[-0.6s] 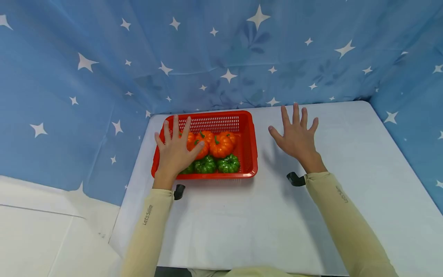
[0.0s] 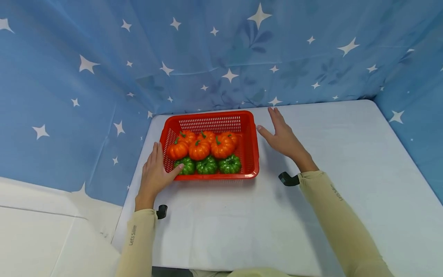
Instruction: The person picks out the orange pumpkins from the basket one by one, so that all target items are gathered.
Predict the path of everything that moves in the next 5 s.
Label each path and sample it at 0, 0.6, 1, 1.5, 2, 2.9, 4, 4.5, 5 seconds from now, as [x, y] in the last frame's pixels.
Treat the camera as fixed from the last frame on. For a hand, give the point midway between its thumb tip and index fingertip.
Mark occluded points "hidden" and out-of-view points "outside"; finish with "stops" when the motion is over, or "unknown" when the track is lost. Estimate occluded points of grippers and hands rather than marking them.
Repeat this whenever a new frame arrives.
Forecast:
orange pumpkin: [223, 147] [223, 147] [221, 146] [222, 145] [239, 131] [270, 135] stops
right hand: [268, 117] [226, 134] [221, 143] [224, 144] [241, 130] [274, 133] [242, 113] [204, 135] [199, 147]

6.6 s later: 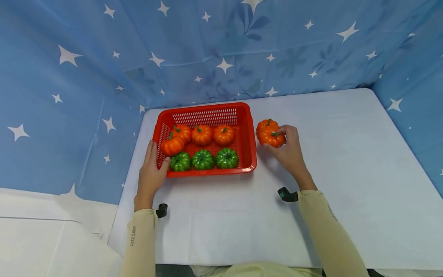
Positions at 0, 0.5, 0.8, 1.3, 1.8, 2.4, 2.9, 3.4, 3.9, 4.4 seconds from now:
orange pumpkin: [272, 137] [270, 151] stops
orange pumpkin: [172, 145] [172, 145] [172, 145] [172, 145] [172, 145] [172, 145] [171, 145] [178, 143] [202, 137] [220, 128]
right hand: [276, 139] [277, 152] [282, 148] [278, 126] [243, 110] [186, 121] [173, 140] [180, 140] [205, 134] [225, 123]

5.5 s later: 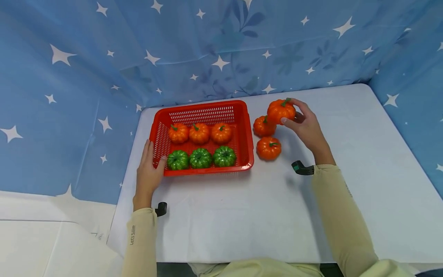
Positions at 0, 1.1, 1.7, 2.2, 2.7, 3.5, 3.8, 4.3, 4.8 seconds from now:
orange pumpkin: [281, 112] [290, 126] stops
orange pumpkin: [221, 133] [221, 133] [221, 133] [221, 133] [219, 134] [218, 130] [220, 125] [247, 124] [289, 129]
right hand: [291, 109] [308, 116] [281, 96] [233, 103] [216, 127] [222, 127] [222, 122] [249, 121] [295, 126]

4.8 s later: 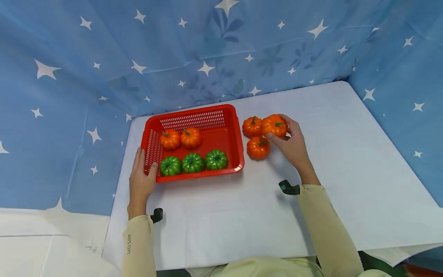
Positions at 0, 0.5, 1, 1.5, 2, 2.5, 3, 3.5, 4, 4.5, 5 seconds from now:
orange pumpkin: [274, 127] [286, 141] [282, 144] stops
orange pumpkin: [191, 138] [191, 138] [191, 138] [191, 138] [191, 138] [191, 138] [190, 139] [188, 137] [203, 124] [240, 114] [290, 108]
right hand: [279, 124] [295, 138] [293, 145] [295, 136] [267, 112] [210, 111] [187, 131] [190, 136] [205, 122] [243, 110] [296, 104]

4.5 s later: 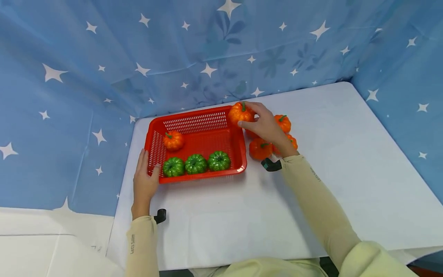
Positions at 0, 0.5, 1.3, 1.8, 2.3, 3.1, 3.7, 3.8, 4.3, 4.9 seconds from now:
orange pumpkin: [242, 115] [292, 109] [301, 123] stops
right hand: [245, 111] [298, 105] [313, 119] [322, 107] [314, 98] [240, 103] [198, 113] [192, 115] [173, 130] [175, 140]

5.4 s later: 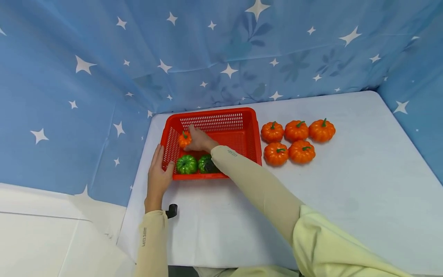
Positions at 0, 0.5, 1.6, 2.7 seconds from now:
orange pumpkin: [186, 139] [190, 136] [258, 126] [331, 152]
right hand: [190, 141] [194, 136] [266, 123] [344, 150]

